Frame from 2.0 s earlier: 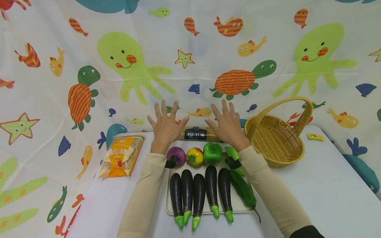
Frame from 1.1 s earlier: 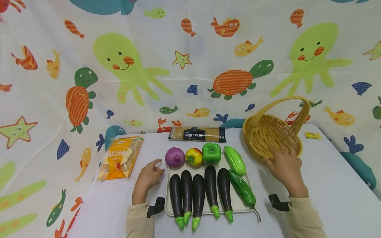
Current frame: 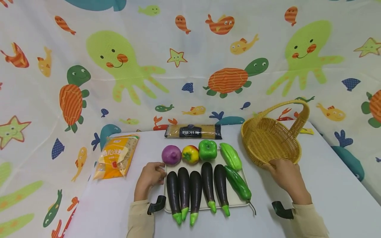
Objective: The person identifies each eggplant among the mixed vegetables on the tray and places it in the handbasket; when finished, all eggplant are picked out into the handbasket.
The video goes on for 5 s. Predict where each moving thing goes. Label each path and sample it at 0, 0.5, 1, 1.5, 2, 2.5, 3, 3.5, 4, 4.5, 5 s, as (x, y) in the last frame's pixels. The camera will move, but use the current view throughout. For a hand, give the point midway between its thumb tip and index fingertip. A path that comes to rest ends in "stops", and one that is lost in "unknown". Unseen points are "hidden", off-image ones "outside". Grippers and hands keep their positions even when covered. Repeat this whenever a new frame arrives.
woven wicker handbasket: (271, 143) (275, 154) stops
dark purple eggplant: (221, 186) (221, 186) (221, 186) (221, 186) (220, 185) (227, 182) (229, 182) (245, 179) (274, 163) (274, 155) (268, 154)
right hand: (264, 170) (266, 185) (239, 191) (217, 202) (217, 199) (232, 191) (232, 188) (257, 177) (288, 147) (284, 134) (268, 132)

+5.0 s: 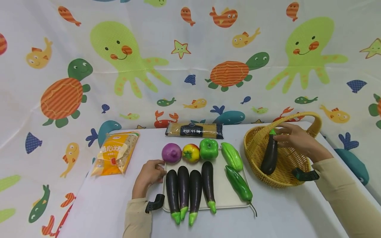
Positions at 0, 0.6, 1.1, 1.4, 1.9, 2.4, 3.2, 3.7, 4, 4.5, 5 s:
dark purple eggplant: (271, 155) (265, 156) (261, 156) (259, 157) (259, 160) (260, 161) stops
right hand: (271, 132) (259, 140) (257, 138) (254, 143) (250, 146) (248, 146) (248, 147) (248, 147) (248, 148) (260, 142) (265, 153)

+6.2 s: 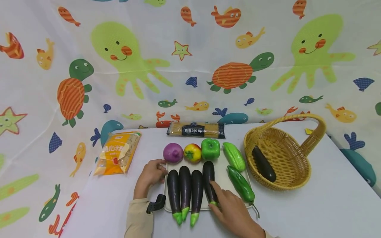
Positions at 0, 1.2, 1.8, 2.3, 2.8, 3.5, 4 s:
dark purple eggplant: (209, 183) (219, 175) (223, 173) (225, 175) (222, 180) (225, 183) (248, 183)
right hand: (206, 195) (225, 179) (232, 168) (235, 165) (234, 164) (236, 161) (258, 155)

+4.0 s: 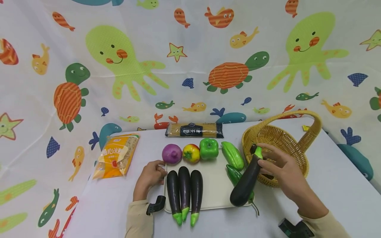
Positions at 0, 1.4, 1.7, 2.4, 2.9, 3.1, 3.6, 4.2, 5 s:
dark purple eggplant: (247, 181) (276, 158) (270, 159) (267, 159) stops
right hand: (255, 153) (262, 138) (258, 140) (253, 140) (253, 139) (253, 139) (255, 140) (262, 132) (217, 180)

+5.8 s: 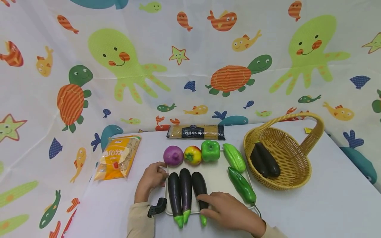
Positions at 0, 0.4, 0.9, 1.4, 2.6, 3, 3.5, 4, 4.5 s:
dark purple eggplant: (201, 194) (208, 185) (210, 184) (213, 178) (215, 176) (215, 175) (218, 174) (230, 174) (276, 161)
right hand: (195, 208) (206, 199) (213, 189) (218, 179) (223, 173) (222, 171) (225, 164) (238, 152) (275, 135)

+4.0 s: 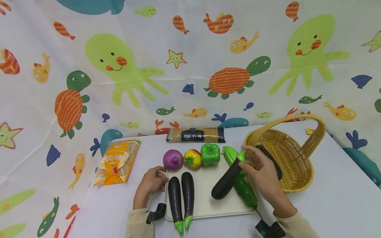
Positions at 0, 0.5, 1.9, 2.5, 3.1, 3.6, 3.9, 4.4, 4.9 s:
dark purple eggplant: (229, 179) (275, 164) (278, 157) (277, 158) (277, 158) (273, 158) stops
right hand: (238, 155) (275, 137) (262, 141) (263, 144) (263, 143) (265, 146) (256, 165) (185, 199) (181, 205)

